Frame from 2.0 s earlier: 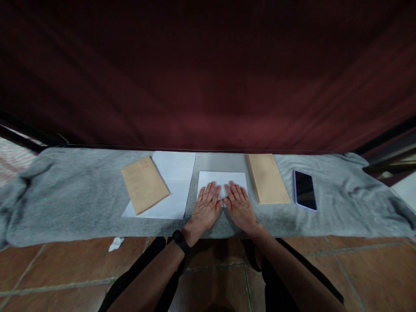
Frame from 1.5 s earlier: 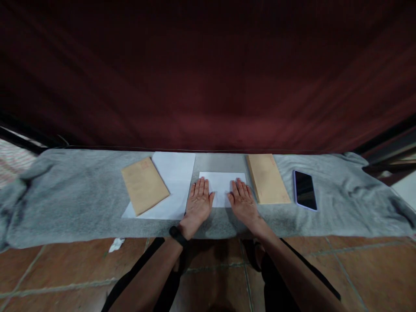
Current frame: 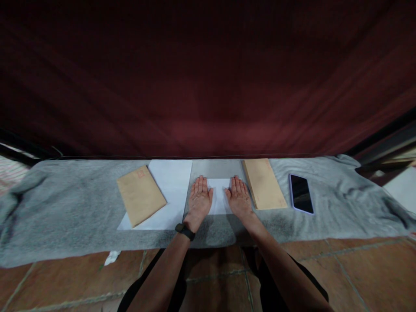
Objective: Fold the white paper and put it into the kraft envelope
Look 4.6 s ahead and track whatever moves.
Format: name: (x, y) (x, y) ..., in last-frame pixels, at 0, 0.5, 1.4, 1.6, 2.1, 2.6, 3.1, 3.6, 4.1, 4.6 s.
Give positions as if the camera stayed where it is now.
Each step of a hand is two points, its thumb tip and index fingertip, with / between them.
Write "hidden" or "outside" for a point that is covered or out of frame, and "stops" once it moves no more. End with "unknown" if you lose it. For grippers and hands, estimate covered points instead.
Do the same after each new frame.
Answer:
left hand: (210, 190)/(204, 179) (216, 200)/(215, 187) (209, 200)/(203, 187) (207, 200)/(203, 186) (203, 194)/(202, 182) (215, 203)/(216, 190) (224, 211)/(222, 195) (215, 211)/(216, 195) (213, 211)/(207, 194) (222, 224)/(223, 205)
right hand: (227, 190)/(234, 179) (224, 200)/(225, 187) (228, 192)/(228, 180) (227, 187)/(224, 177) (233, 184)/(229, 186) (233, 191)/(232, 190) (231, 194)/(229, 186) (220, 211)/(222, 195) (228, 211)/(234, 194) (223, 224)/(225, 204)

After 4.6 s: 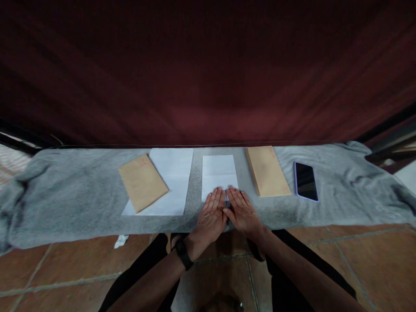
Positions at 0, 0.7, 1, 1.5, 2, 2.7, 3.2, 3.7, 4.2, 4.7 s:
left hand: (223, 211)/(225, 192) (217, 196)/(214, 179) (221, 183)/(224, 169) (216, 174)/(214, 163) (213, 169)/(208, 160) (226, 170)/(226, 162) (218, 166)/(215, 156) (216, 167)/(213, 157) (211, 168)/(205, 158) (225, 187)/(222, 173)
right hand: (225, 210)/(226, 191) (231, 195)/(232, 180) (222, 179)/(223, 169) (221, 173)/(223, 165) (224, 170)/(229, 161) (230, 167)/(230, 159) (228, 163)/(231, 155) (223, 170)/(224, 160) (228, 169)/(230, 159) (228, 170)/(230, 160)

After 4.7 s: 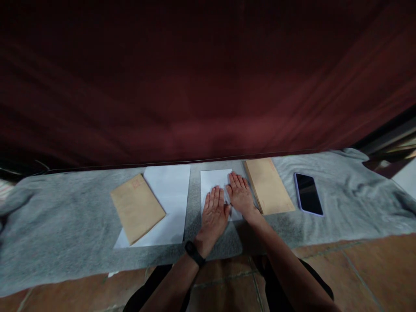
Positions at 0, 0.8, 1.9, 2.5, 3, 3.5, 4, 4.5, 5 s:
left hand: (226, 207)/(222, 191) (218, 206)/(217, 191) (212, 208)/(203, 194) (218, 218)/(211, 201) (201, 193)/(200, 185) (218, 195)/(215, 184) (209, 189)/(206, 180) (205, 187)/(200, 175) (205, 180)/(204, 182)
right hand: (228, 187)/(230, 175) (223, 203)/(223, 189) (232, 205)/(235, 189) (232, 217)/(231, 200) (238, 197)/(236, 187) (227, 195)/(224, 186) (232, 186)/(231, 177) (234, 184)/(233, 178) (233, 177)/(234, 180)

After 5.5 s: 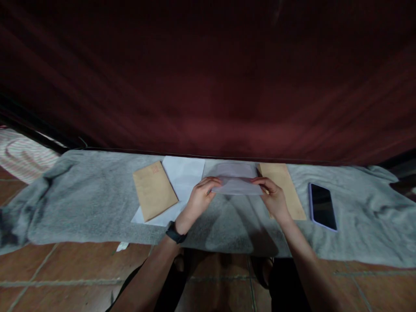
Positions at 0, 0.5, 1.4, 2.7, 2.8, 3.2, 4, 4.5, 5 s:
folded white paper: (237, 180) (232, 195) (233, 197) (232, 197) (232, 197) (232, 197) (231, 203) (231, 201) (231, 205)
left hand: (214, 189)/(223, 188) (215, 213)/(222, 211) (225, 225)/(230, 206) (221, 226)/(231, 215) (221, 226)/(231, 216) (222, 222)/(230, 214) (216, 231)/(230, 226) (222, 225)/(229, 222) (237, 217)/(237, 201)
right hand: (257, 187)/(252, 185) (257, 217)/(241, 207) (233, 225)/(231, 207) (245, 219)/(247, 202) (244, 216)/(245, 201) (234, 216)/(231, 202) (238, 199)/(236, 188) (260, 224)/(242, 214) (251, 232)/(239, 216)

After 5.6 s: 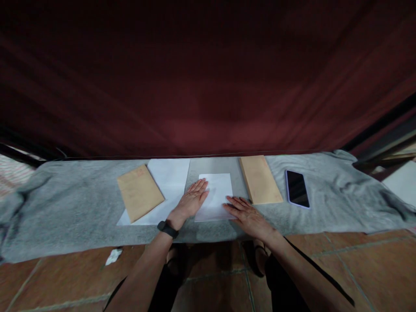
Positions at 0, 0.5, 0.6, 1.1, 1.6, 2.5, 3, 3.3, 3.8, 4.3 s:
left hand: (207, 193)/(208, 184) (199, 214)/(206, 211) (199, 211)/(204, 209) (198, 196)/(195, 203) (201, 202)/(203, 203) (199, 196)/(199, 201) (200, 195)/(199, 197) (200, 194)/(199, 196) (200, 193)/(198, 194) (199, 193)/(197, 192)
right hand: (233, 218)/(223, 207) (231, 213)/(224, 206) (230, 213)/(224, 207) (232, 199)/(230, 202) (233, 197)/(231, 200) (231, 193)/(232, 195) (231, 192)/(233, 193) (230, 192)/(235, 188) (218, 194)/(219, 184) (215, 199)/(218, 186)

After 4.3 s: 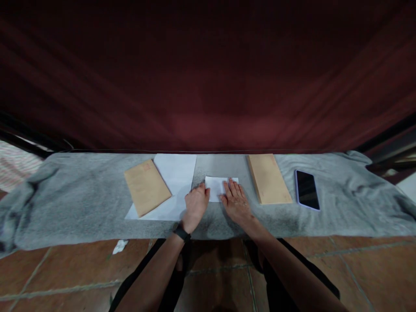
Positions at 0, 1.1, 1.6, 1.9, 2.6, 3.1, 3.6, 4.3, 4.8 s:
left hand: (207, 189)/(203, 189) (217, 192)/(208, 180) (216, 192)/(207, 181) (215, 191)/(207, 179) (226, 192)/(219, 179) (225, 194)/(214, 179) (225, 194)/(214, 179) (221, 194)/(212, 180) (238, 205)/(242, 195)
right hand: (223, 196)/(225, 183) (232, 192)/(236, 180) (223, 200)/(224, 186) (230, 197)/(232, 183) (231, 195)/(234, 182) (234, 195)/(238, 182) (231, 202)/(232, 188) (230, 198)/(232, 184) (225, 214)/(226, 199)

